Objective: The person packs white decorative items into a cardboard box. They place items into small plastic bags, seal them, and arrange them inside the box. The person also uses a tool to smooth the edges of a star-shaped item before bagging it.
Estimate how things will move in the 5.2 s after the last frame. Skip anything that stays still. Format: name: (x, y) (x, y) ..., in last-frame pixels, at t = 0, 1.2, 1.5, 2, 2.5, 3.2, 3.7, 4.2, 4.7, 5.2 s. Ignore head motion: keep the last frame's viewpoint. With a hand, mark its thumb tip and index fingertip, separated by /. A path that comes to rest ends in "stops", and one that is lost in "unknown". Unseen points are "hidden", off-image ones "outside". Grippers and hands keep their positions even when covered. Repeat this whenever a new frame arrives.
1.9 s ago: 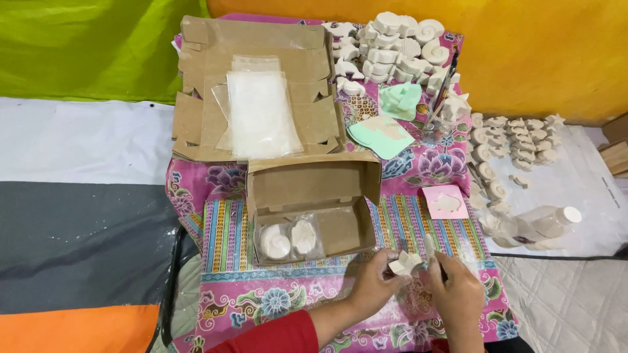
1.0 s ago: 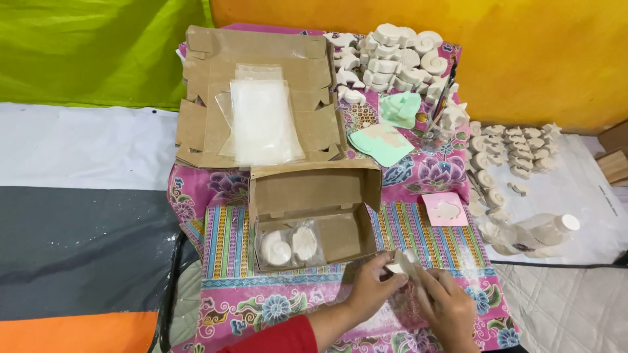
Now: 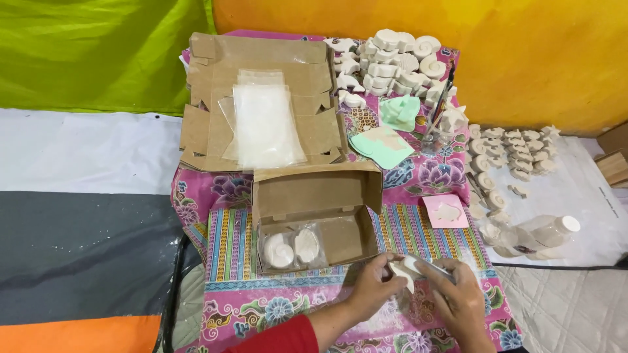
folded gray sandpaper strip: (418, 268) (403, 272) (414, 257) (407, 265) (422, 259) (416, 265) (417, 267) (418, 267) (421, 263) (425, 262)
left hand: (407, 282)/(408, 261) (406, 286)/(403, 282) (405, 280)/(403, 272) (406, 276)/(406, 262) (403, 275)/(401, 252) (404, 278)/(407, 259) (403, 276)/(403, 264) stops
right hand: (436, 280)/(422, 264) (413, 287)/(417, 279) (421, 276)/(420, 262) (425, 284)/(418, 266) (436, 279)/(431, 261) (423, 291)/(420, 267) (423, 293)/(420, 271) (423, 287)/(419, 271) (422, 281)/(419, 266) (428, 284)/(423, 267)

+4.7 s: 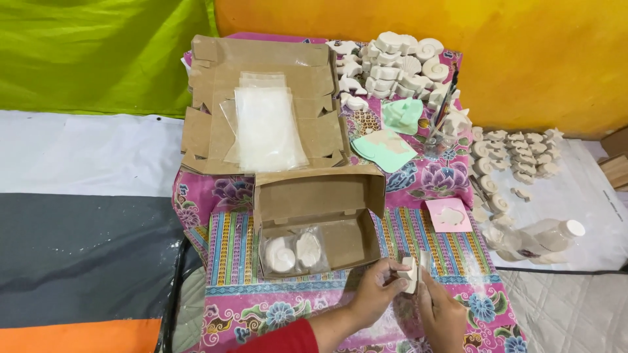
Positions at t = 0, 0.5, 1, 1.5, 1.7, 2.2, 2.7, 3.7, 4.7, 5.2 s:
right hand: (425, 286)/(422, 270) (431, 289)/(426, 272) (422, 295)/(417, 278) (413, 297)/(412, 280) (423, 289)/(423, 271) (429, 284)/(426, 271) (433, 285)/(432, 272) (429, 298)/(427, 281) (413, 299)/(425, 286) (419, 301)/(425, 285)

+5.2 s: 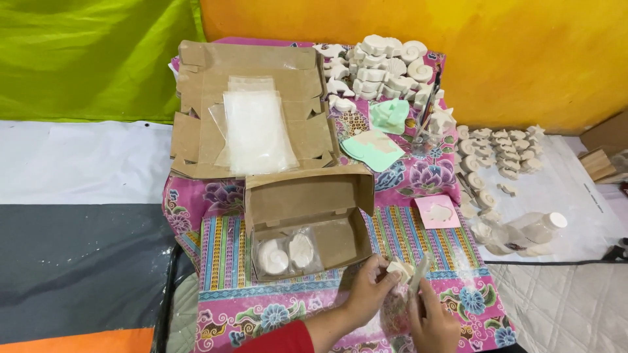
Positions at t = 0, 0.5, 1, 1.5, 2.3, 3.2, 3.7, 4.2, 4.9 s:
folded gray sandpaper strip: (420, 271) (427, 275) (444, 263) (433, 283) (428, 266) (415, 288) (431, 266) (418, 272) (419, 263)
right hand: (412, 297)/(417, 281) (413, 296)/(415, 296) (444, 279)/(439, 281) (419, 287)/(459, 261) (414, 278)/(445, 252) (419, 304)/(421, 286) (436, 289)/(439, 267) (433, 289)/(422, 275) (436, 283)/(427, 268)

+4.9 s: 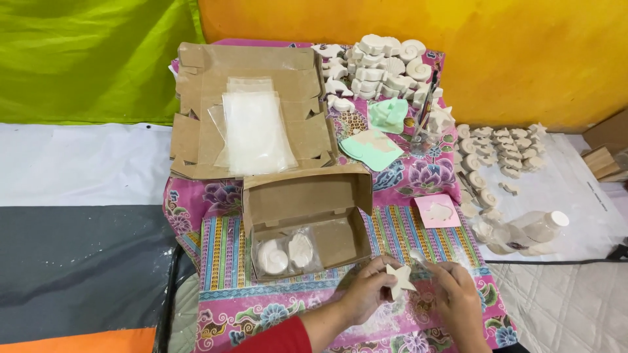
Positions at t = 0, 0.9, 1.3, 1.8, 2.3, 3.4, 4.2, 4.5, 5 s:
white plaster star: (399, 279) (383, 284) (383, 282) (391, 280) (391, 278) (392, 275) (396, 273) stops
folded gray sandpaper strip: (420, 261) (406, 269) (396, 271) (398, 274) (398, 267) (409, 270) (417, 282) (410, 263) (424, 262)
left hand: (396, 280)/(400, 270) (390, 267)/(390, 266) (385, 265)/(388, 265) (387, 275)/(390, 271) (387, 271)/(390, 271) (399, 282)/(394, 267) (396, 279)/(393, 267) stops
right hand: (437, 280)/(427, 265) (410, 292)/(407, 278) (403, 294)/(399, 272) (411, 293)/(401, 274) (414, 285)/(403, 268) (413, 289)/(410, 275) (427, 306)/(419, 289) (418, 286)/(413, 266) (427, 283)/(425, 266)

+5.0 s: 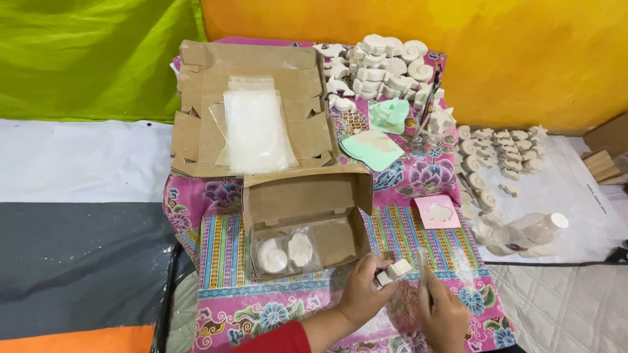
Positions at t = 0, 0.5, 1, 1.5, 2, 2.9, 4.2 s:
folded gray sandpaper strip: (423, 264) (415, 267) (408, 268) (409, 269) (419, 266) (399, 272) (417, 264)
left hand: (397, 281)/(388, 270) (397, 281)/(390, 271) (399, 280)/(397, 263) (405, 293)/(394, 267) (403, 287)/(401, 266) stops
right hand: (425, 285)/(424, 268) (417, 289)/(415, 276) (412, 292)/(411, 271) (415, 293)/(418, 273) (425, 293)/(423, 274) (418, 293)/(404, 279) (433, 273)/(422, 278)

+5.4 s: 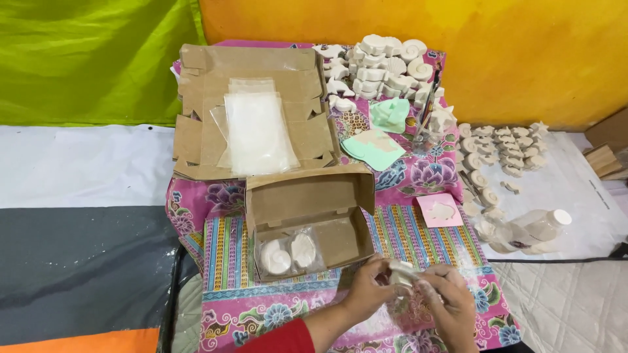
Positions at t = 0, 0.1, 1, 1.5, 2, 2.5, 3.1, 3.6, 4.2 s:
folded gray sandpaper strip: (404, 271) (403, 271) (410, 271) (430, 266) (427, 276) (398, 263) (428, 259) (396, 267) (406, 277)
left hand: (408, 288)/(404, 273) (410, 288)/(405, 273) (409, 287)/(408, 279) (404, 288)/(403, 262) (397, 281)/(397, 251) (395, 282)/(399, 270) (396, 279)/(397, 253) (398, 281)/(402, 269) (399, 282)/(398, 259)
right hand: (422, 284)/(415, 278) (418, 282)/(414, 275) (420, 289)/(421, 278) (434, 284)/(434, 287) (433, 296)/(435, 289) (406, 285)/(408, 273) (432, 277)/(433, 271) (407, 288)/(403, 275) (415, 292)/(408, 284)

